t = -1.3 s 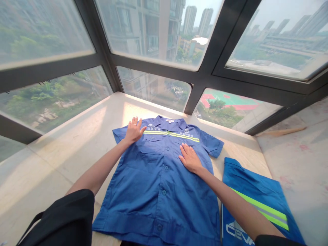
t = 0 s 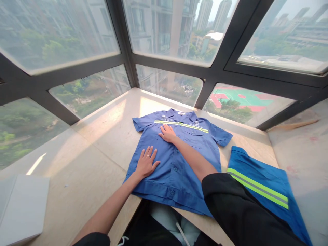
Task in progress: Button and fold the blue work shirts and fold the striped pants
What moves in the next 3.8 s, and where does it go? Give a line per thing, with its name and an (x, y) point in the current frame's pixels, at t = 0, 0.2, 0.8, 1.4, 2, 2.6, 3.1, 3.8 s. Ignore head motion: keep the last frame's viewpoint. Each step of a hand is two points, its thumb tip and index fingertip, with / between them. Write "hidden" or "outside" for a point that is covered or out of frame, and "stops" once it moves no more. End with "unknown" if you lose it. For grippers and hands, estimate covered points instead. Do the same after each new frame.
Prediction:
left hand: (159, 161)/(157, 150) (155, 168)/(154, 155) (158, 167)/(154, 158) (183, 176)/(181, 173) (156, 197)/(161, 184) (148, 192)/(151, 187) (145, 198)/(150, 197) (140, 203)/(144, 201)
right hand: (159, 133)/(161, 127) (159, 134)/(161, 127) (170, 153)/(168, 143) (194, 207)/(188, 195) (197, 209)/(193, 205) (195, 210)/(191, 204) (200, 210)/(199, 214) (202, 226)/(199, 226)

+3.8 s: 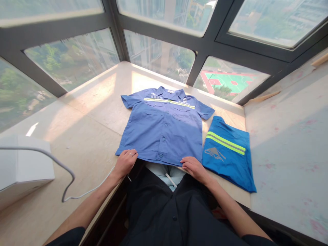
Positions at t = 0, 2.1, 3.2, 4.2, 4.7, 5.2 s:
blue button-up work shirt: (164, 124) (158, 127) (160, 125) (162, 127) (162, 129) (162, 132)
left hand: (136, 156)/(139, 156) (196, 121)/(193, 118) (199, 106)/(196, 102) (195, 108)/(197, 106) (196, 109)/(195, 104) (195, 108)/(195, 102)
right hand: (183, 167)/(181, 168) (207, 111)/(212, 109) (208, 108)/(205, 105) (188, 116)/(188, 112) (191, 119)/(192, 111) (187, 128)/(192, 121)

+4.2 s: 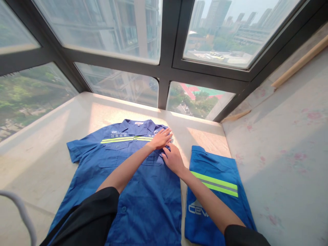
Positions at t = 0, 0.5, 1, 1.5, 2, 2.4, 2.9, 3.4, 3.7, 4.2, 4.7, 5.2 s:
blue button-up work shirt: (131, 178) (132, 179) (135, 181) (135, 178) (136, 181) (137, 183) (134, 184) (133, 183) (134, 183) (137, 176) stops
left hand: (170, 140)/(173, 135) (171, 140)/(171, 132) (171, 138)/(170, 130) (118, 137)/(120, 131) (86, 149)/(81, 149) (74, 142)/(79, 146) (82, 141)/(83, 139) (105, 156)/(110, 153) (102, 141)/(104, 135) (106, 129)/(108, 132) (109, 134)/(104, 135) (108, 130)/(105, 133)
right hand: (163, 155)/(162, 148) (167, 157)/(167, 147) (165, 168)/(170, 156) (169, 171)/(171, 157) (98, 171)/(95, 157) (98, 169)/(98, 157) (96, 160)/(95, 150) (111, 141)/(111, 137) (114, 138)/(114, 134) (114, 137)/(106, 136) (115, 135)/(108, 131) (108, 142)/(111, 141)

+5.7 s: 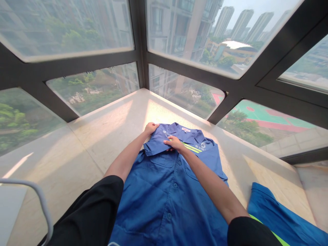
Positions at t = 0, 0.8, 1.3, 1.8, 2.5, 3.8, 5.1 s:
blue button-up work shirt: (174, 182) (173, 189) (172, 190) (171, 189) (173, 182) stops
left hand: (159, 125)/(157, 128) (145, 146)/(145, 146) (146, 146)/(147, 143) (139, 145)/(140, 142) (163, 141)/(159, 133) (176, 133)/(170, 124) (187, 143)/(182, 136)
right hand: (163, 142)/(166, 140) (169, 138)/(167, 138) (165, 141)/(167, 141) (162, 149)/(167, 145) (193, 146)/(197, 138) (198, 139)/(202, 133) (194, 167)/(195, 156)

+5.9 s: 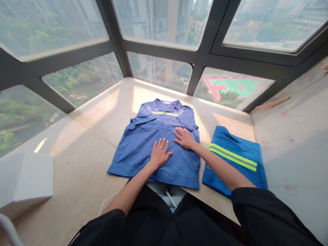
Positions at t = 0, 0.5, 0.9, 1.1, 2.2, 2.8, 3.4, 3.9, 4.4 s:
blue button-up work shirt: (160, 140) (160, 140) (160, 140) (160, 140) (161, 134) (165, 133) (160, 141) (162, 139) (163, 132)
left hand: (172, 152)/(169, 142) (164, 161)/(165, 150) (162, 171)/(161, 154) (155, 180)/(160, 157) (147, 163)/(150, 162) (126, 154)/(131, 152) (93, 150)/(102, 145) (127, 114)/(128, 116) (140, 107)/(139, 110)
right hand: (174, 140)/(173, 132) (167, 148)/(168, 138) (167, 159)/(166, 148) (169, 153)/(168, 143) (186, 160)/(181, 157) (209, 157)/(202, 156) (223, 159)/(214, 155) (197, 118)/(198, 123) (186, 106)/(190, 111)

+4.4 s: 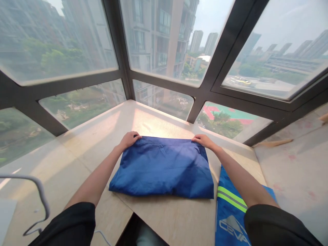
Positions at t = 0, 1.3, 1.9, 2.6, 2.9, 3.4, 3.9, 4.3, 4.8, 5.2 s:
blue button-up work shirt: (164, 166) (165, 169) (165, 169) (165, 169) (164, 168) (163, 167) (162, 168) (155, 172) (157, 171) (158, 173)
left hand: (141, 137)/(140, 139) (148, 150)/(145, 142) (148, 155)/(147, 147) (139, 191)/(132, 183) (122, 199)/(120, 196) (125, 185)/(122, 189) (124, 184)/(121, 181) (113, 188)/(107, 187) (113, 181)/(113, 180) (102, 187)/(103, 187)
right hand: (191, 140)/(194, 143) (182, 152)/(182, 144) (187, 161)/(187, 152) (179, 214)/(174, 191) (190, 210)/(186, 205) (192, 211)/(191, 212) (203, 220)/(191, 211) (204, 230)/(195, 224) (154, 177)/(154, 164) (154, 167)/(156, 157)

